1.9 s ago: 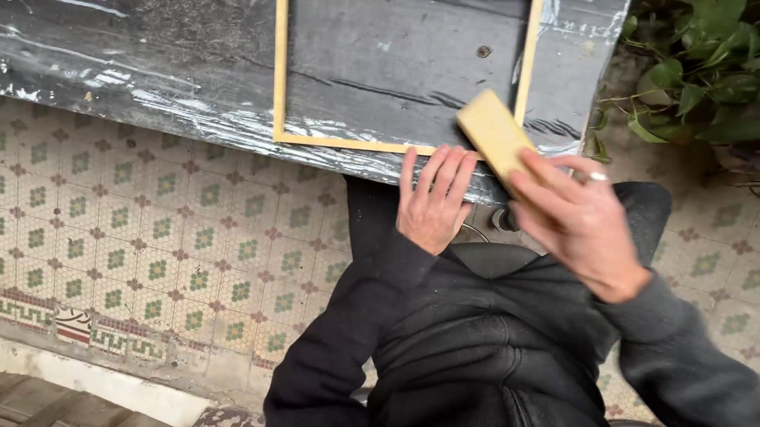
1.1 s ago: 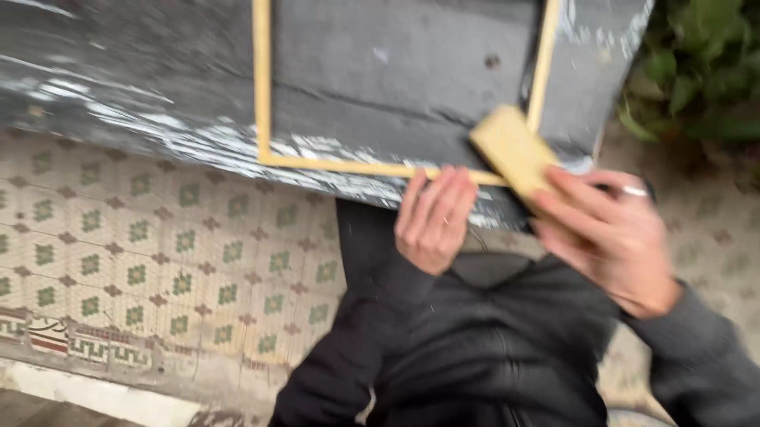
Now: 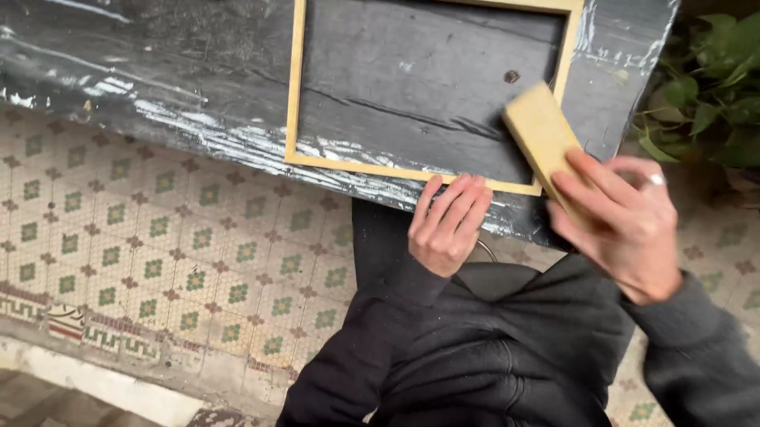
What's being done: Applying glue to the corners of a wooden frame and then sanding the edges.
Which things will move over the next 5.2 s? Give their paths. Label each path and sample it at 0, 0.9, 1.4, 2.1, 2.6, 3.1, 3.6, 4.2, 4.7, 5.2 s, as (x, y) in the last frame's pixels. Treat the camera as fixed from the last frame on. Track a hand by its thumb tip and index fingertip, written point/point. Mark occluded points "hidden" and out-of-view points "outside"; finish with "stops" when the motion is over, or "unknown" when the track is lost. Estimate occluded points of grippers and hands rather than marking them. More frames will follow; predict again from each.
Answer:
rectangular wooden frame: (427, 85) (414, 72) (426, 72) (423, 85) (428, 88) (417, 77) stops
wooden sanding block: (563, 166) (522, 177) (539, 157) (563, 182) (548, 201) (530, 181) (525, 162) (528, 185) (519, 168) (538, 160)
right hand: (548, 220)/(543, 184) (545, 212)/(543, 180) (557, 212)/(555, 178) (548, 227)/(545, 192) (549, 231)/(542, 197) (547, 217)/(543, 180) (544, 206)/(543, 175) (539, 214)/(535, 180) (541, 209)/(544, 178) (563, 215)/(560, 182)

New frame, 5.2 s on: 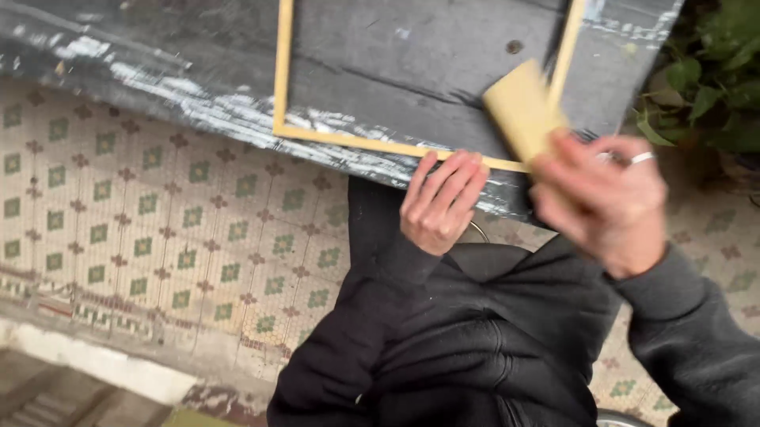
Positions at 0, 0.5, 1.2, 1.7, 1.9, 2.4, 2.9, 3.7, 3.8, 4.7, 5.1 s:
wooden sanding block: (544, 145) (564, 148) (547, 184) (525, 179) (536, 145) (572, 137) (582, 151) (572, 159) (528, 158) (549, 183) (692, 200)
left hand: (465, 195)/(482, 171) (464, 198)/(482, 172) (463, 197)/(481, 173) (461, 196)/(479, 174) (461, 194)/(477, 171) (464, 183)/(477, 170) (468, 182)/(479, 169) (459, 190)/(476, 172) (458, 193)/(476, 172) (459, 191)/(475, 170) (500, 221)/(485, 168)
right hand: (566, 202)/(566, 168) (564, 213)/(561, 180) (543, 214)/(541, 179) (549, 212)/(546, 174) (561, 203)/(561, 167) (567, 202)/(563, 162) (565, 204)/(562, 170) (559, 210)/(554, 173) (550, 204)/(550, 166) (546, 219)/(541, 180) (668, 254)/(687, 215)

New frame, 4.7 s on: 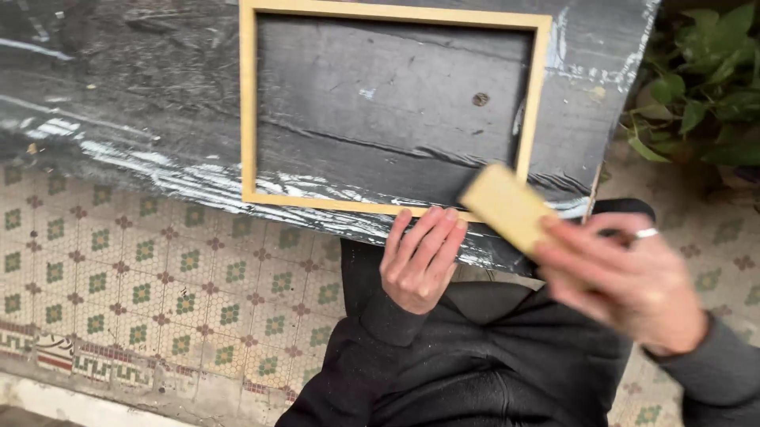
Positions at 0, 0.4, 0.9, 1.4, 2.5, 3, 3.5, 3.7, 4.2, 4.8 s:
rectangular wooden frame: (388, 109) (390, 109) (384, 98) (389, 94) (436, 82) (436, 86) (443, 89) (436, 90) (435, 87) (442, 87)
wooden sanding block: (540, 234) (702, 239) (661, 279) (644, 281) (643, 250) (551, 191) (558, 211) (531, 234) (514, 221) (537, 229)
left hand: (448, 238)/(462, 220) (493, 271)/(471, 218) (527, 267)/(511, 204) (521, 258)/(508, 202) (415, 240)/(429, 203) (460, 242)/(467, 216) (474, 256)/(469, 222) (482, 258)/(469, 223) stops
right hand: (541, 270)/(531, 233) (679, 298)/(698, 255) (653, 300)/(676, 261) (637, 306)/(661, 266) (632, 284)/(661, 240) (544, 239)/(540, 206) (552, 259)/(544, 223) (540, 267)/(531, 237) (532, 257)/(524, 223) (539, 262)/(533, 233)

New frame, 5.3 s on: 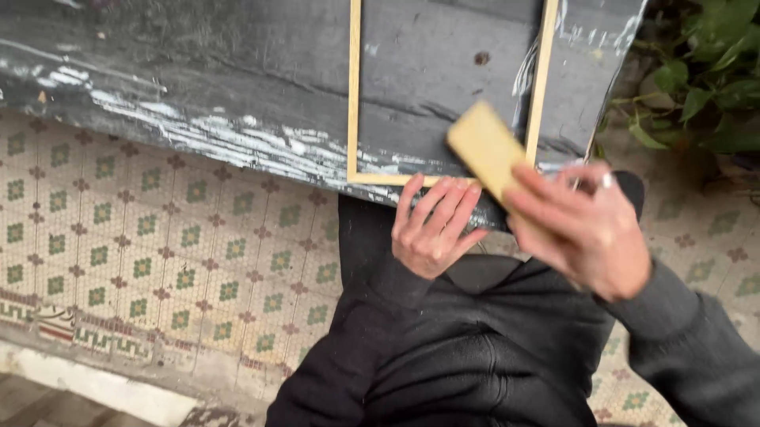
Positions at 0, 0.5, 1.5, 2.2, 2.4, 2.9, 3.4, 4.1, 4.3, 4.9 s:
rectangular wooden frame: (448, 52) (450, 47) (452, 53) (447, 47) (449, 49) (451, 49) (449, 51) (451, 48) (448, 51) (447, 32)
wooden sanding block: (513, 181) (539, 151) (550, 192) (524, 142) (555, 163) (540, 191) (517, 186) (567, 173) (525, 190) (541, 200)
right hand: (530, 220)/(524, 184) (547, 204)/(545, 169) (552, 229)/(545, 195) (532, 195)/(533, 158) (546, 206)/(547, 169) (544, 224)/(538, 191) (532, 219)/(530, 186) (558, 216)/(558, 181) (536, 226)/(530, 190) (564, 229)/(546, 201)

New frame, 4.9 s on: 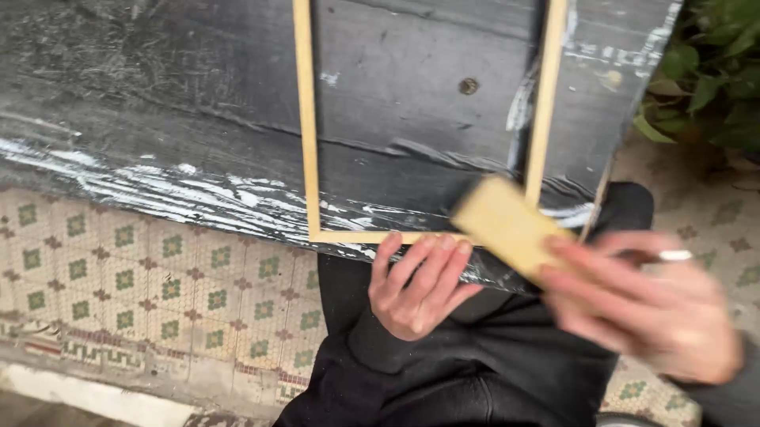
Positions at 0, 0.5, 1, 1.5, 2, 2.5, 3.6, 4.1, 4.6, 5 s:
rectangular wooden frame: (427, 81) (425, 86) (425, 80) (428, 84) (431, 87) (419, 96) (420, 84) (443, 82) (371, 134) (369, 114)
wooden sanding block: (544, 256) (511, 248) (528, 211) (562, 207) (567, 237) (540, 259) (673, 296) (698, 316) (629, 289) (510, 235)
left hand: (476, 277)/(462, 244) (477, 279)/(463, 247) (480, 280)/(467, 248) (478, 278)/(464, 247) (478, 279)/(464, 246) (474, 279)/(458, 246) (555, 340)/(543, 286) (536, 201)/(521, 146) (423, 267)/(435, 234) (457, 264)/(451, 232)
right hand: (570, 289)/(550, 262) (538, 283)/(527, 249) (547, 271)/(545, 230) (561, 262)/(556, 230) (562, 277)/(555, 247) (548, 294)/(536, 265) (655, 326)/(695, 298) (700, 341)/(720, 288) (630, 322)/(656, 275) (528, 280)/(522, 243)

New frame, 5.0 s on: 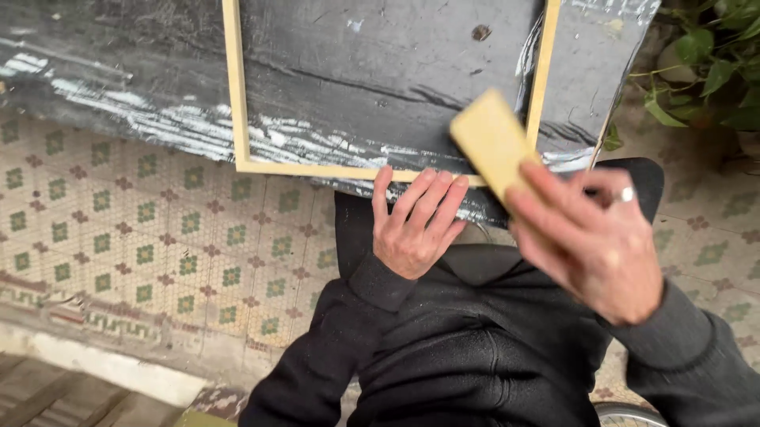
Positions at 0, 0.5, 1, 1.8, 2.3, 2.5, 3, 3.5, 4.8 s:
wooden sanding block: (520, 178) (530, 162) (566, 169) (565, 183) (536, 203) (513, 182) (555, 162) (570, 181) (520, 198)
left hand: (465, 219)/(462, 181) (484, 230)/(464, 192) stops
right hand: (536, 224)/(531, 182) (536, 222)/(532, 184) (548, 225)/(549, 186) (547, 224)/(545, 189) (544, 233)/(541, 194) (536, 227)/(534, 189) (544, 224)/(545, 184) (552, 226)/(547, 189) (537, 232)/(539, 194)

